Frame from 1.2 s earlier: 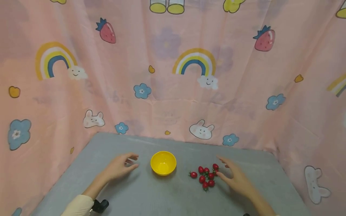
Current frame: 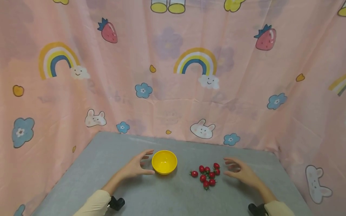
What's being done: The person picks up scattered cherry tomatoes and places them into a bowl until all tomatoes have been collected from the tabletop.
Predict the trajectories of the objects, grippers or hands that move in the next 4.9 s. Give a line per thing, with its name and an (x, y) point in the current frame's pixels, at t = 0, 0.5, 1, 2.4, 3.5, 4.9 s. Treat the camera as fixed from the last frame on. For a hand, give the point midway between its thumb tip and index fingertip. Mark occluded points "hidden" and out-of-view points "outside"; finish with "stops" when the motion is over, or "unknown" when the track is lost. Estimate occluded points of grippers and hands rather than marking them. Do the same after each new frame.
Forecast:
red cherry tomato: (216, 166) (216, 166) (216, 166) (217, 164) (218, 160) (196, 157)
right hand: (228, 164) (225, 160) (221, 162) (221, 164) (222, 160) (200, 157)

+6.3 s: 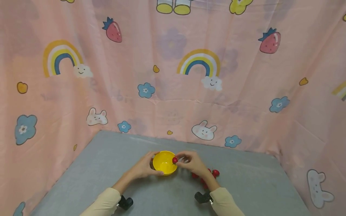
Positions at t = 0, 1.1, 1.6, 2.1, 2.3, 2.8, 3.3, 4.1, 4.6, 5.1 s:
red cherry tomato: (175, 160) (169, 163) stops
red cherry tomato: (216, 173) (216, 173) (216, 173) (215, 172) (215, 172) (217, 170) (218, 167) (213, 164) (205, 161) (194, 159)
right hand: (180, 159) (212, 160) (221, 167) (220, 171) (220, 171) (221, 170) (222, 168) (218, 164) (209, 162) (199, 161)

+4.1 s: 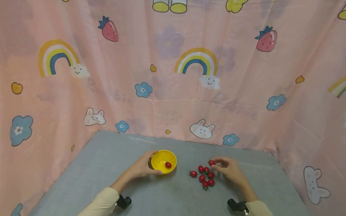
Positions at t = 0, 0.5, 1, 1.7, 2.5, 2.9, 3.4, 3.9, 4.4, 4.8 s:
red cherry tomato: (211, 163) (203, 160) (193, 158) (178, 159) (173, 161) (166, 163) stops
right hand: (216, 163) (207, 161) (197, 159) (183, 160) (178, 161) (182, 161) (200, 161) (212, 163) (218, 168) (219, 175)

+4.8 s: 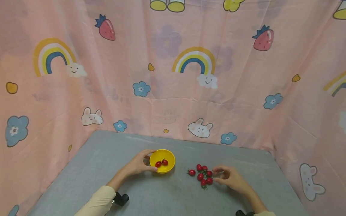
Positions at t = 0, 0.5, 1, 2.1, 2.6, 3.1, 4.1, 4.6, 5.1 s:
red cherry tomato: (209, 181) (209, 181) (210, 181) (211, 179) (212, 171) (209, 167) (197, 162) (190, 160) (181, 160)
right hand: (217, 174) (216, 178) (213, 180) (214, 178) (216, 171) (213, 166) (201, 162) (194, 160) (185, 160)

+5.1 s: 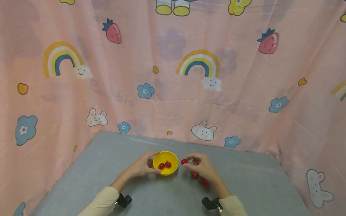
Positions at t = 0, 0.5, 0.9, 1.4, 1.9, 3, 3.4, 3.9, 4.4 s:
red cherry tomato: (184, 162) (176, 163) (173, 163) (164, 170) stops
right hand: (188, 162) (180, 163) (177, 163) (181, 162) (197, 159) (218, 171) (216, 174) stops

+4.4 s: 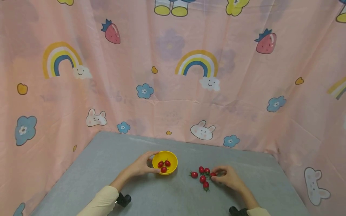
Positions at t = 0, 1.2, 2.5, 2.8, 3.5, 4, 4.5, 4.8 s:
red cherry tomato: (214, 175) (213, 167) (196, 160) (192, 159) (181, 159) (175, 161) (169, 169) (169, 169)
right hand: (216, 174) (217, 167) (200, 160) (196, 159) (185, 159) (179, 161) (181, 161) (188, 160)

